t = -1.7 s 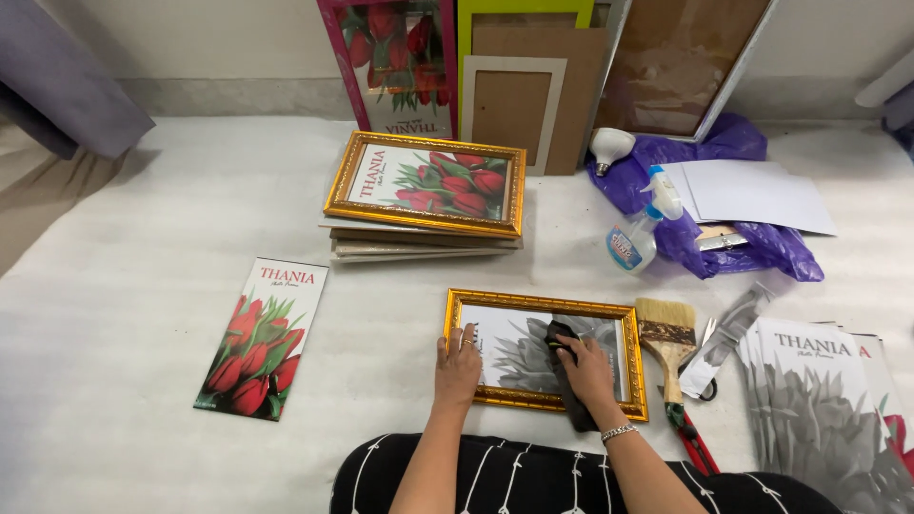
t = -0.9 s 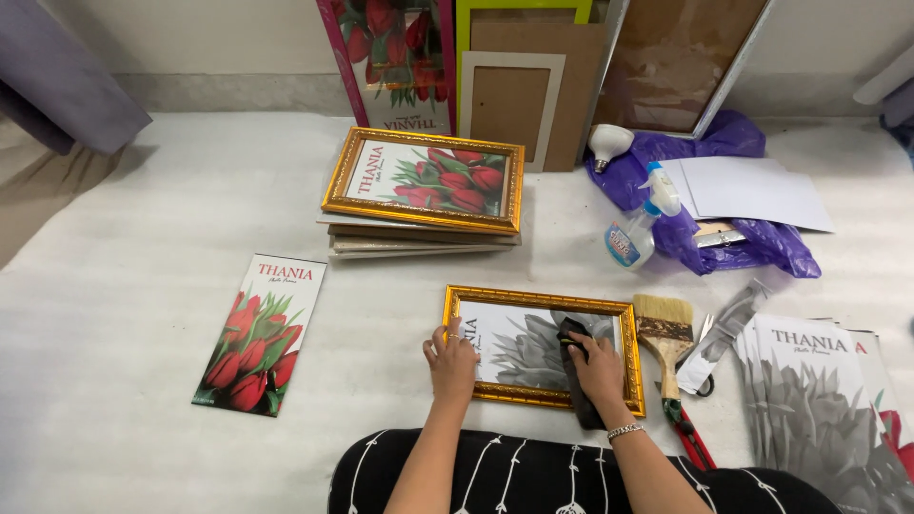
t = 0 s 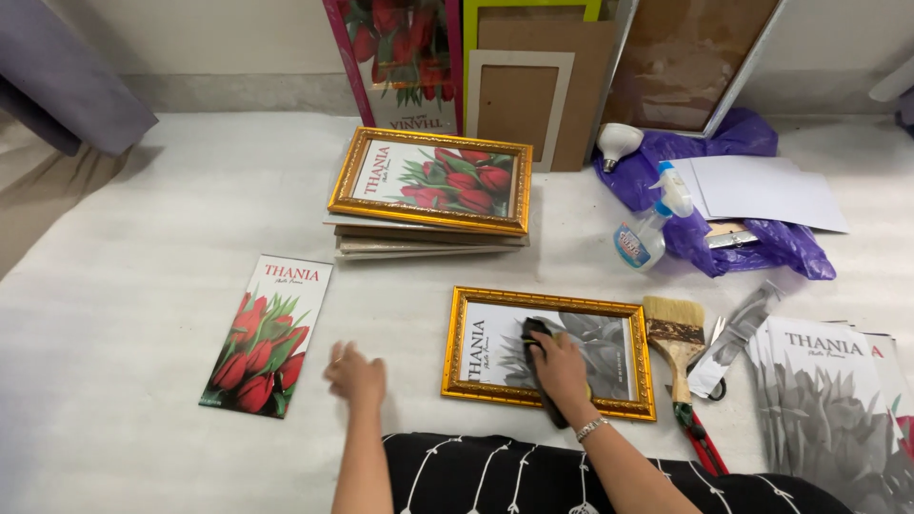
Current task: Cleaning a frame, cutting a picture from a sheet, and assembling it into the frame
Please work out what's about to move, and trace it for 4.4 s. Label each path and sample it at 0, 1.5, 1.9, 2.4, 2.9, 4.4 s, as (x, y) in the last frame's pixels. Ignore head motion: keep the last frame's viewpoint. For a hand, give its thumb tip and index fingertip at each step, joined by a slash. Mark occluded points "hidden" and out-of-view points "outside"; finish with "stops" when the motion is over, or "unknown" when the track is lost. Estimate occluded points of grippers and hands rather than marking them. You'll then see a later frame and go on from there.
black and yellow cleaning cloth: (543, 368) (577, 369) (563, 371) (545, 370) (542, 370) (548, 348)
left hand: (376, 363)/(354, 347) (344, 337)/(351, 339) (469, 362)/(471, 351) (477, 352)/(476, 353) (419, 324)/(422, 327) (454, 348)/(444, 362)
right hand: (533, 347)/(533, 334) (572, 345)/(574, 335) (556, 350)/(559, 337) (532, 351)/(531, 340) (530, 351)/(531, 339) (534, 327)/(547, 312)

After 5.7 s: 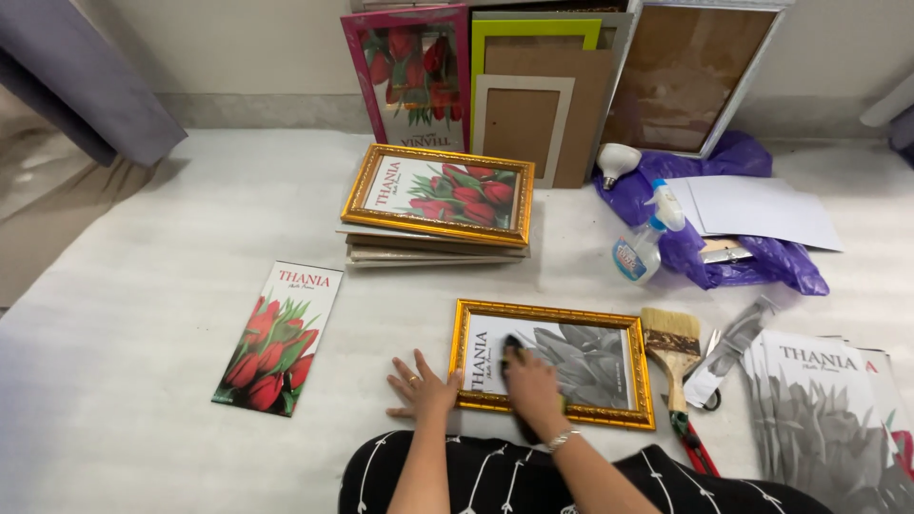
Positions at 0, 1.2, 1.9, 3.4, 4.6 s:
black and yellow cleaning cloth: (520, 383) (620, 385) (511, 380) (582, 353) (563, 350)
left hand: (458, 371)/(414, 353) (441, 357)/(408, 343) stops
right hand: (507, 370)/(513, 353) (604, 391)/(596, 381) (489, 385)/(474, 380) (570, 341)/(559, 326) (551, 338)/(546, 323)

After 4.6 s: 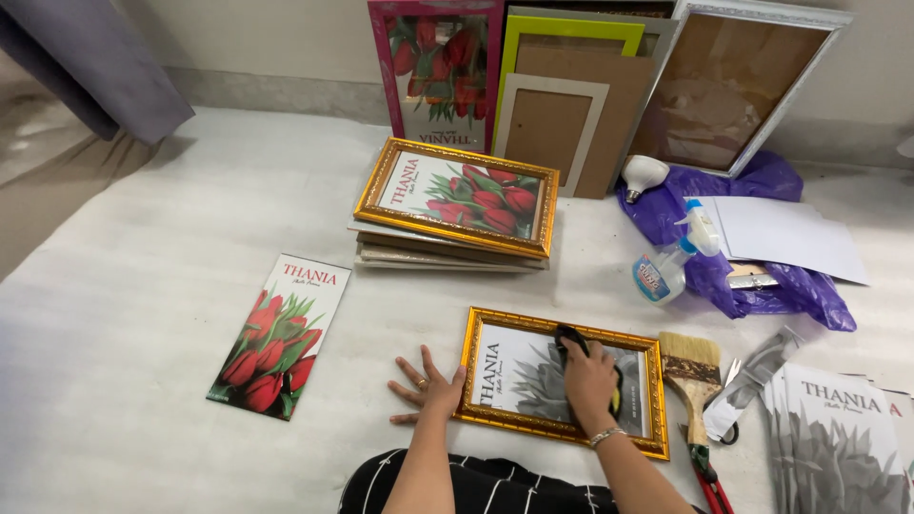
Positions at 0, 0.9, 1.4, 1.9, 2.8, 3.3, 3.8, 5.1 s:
black and yellow cleaning cloth: (583, 368) (516, 396) (511, 358) (638, 392) (633, 416) (506, 396) (647, 421) (549, 402)
right hand: (571, 355)/(566, 338) (489, 401)/(480, 385) (492, 342)/(487, 323) (633, 367)/(636, 358) (627, 393)/(639, 380) (477, 388)/(478, 365) (617, 422)/(604, 418) (521, 400)/(507, 393)

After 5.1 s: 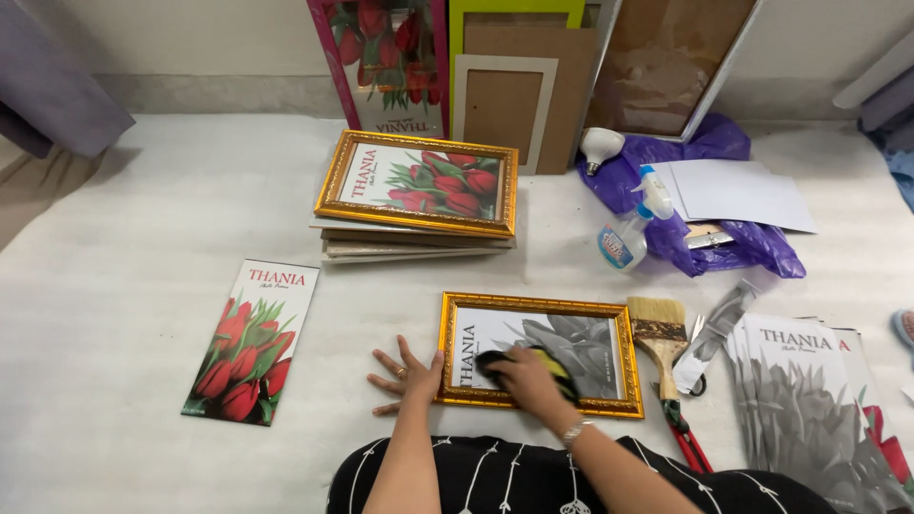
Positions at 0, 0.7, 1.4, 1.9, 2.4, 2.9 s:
black and yellow cleaning cloth: (531, 373) (602, 365) (491, 335) (607, 349) (518, 379) (536, 376)
right hand: (505, 373)/(491, 369) (596, 346)/(602, 334) (467, 317)/(468, 303) (604, 335)/(608, 321) (511, 342)/(503, 333) (491, 384)/(499, 348)

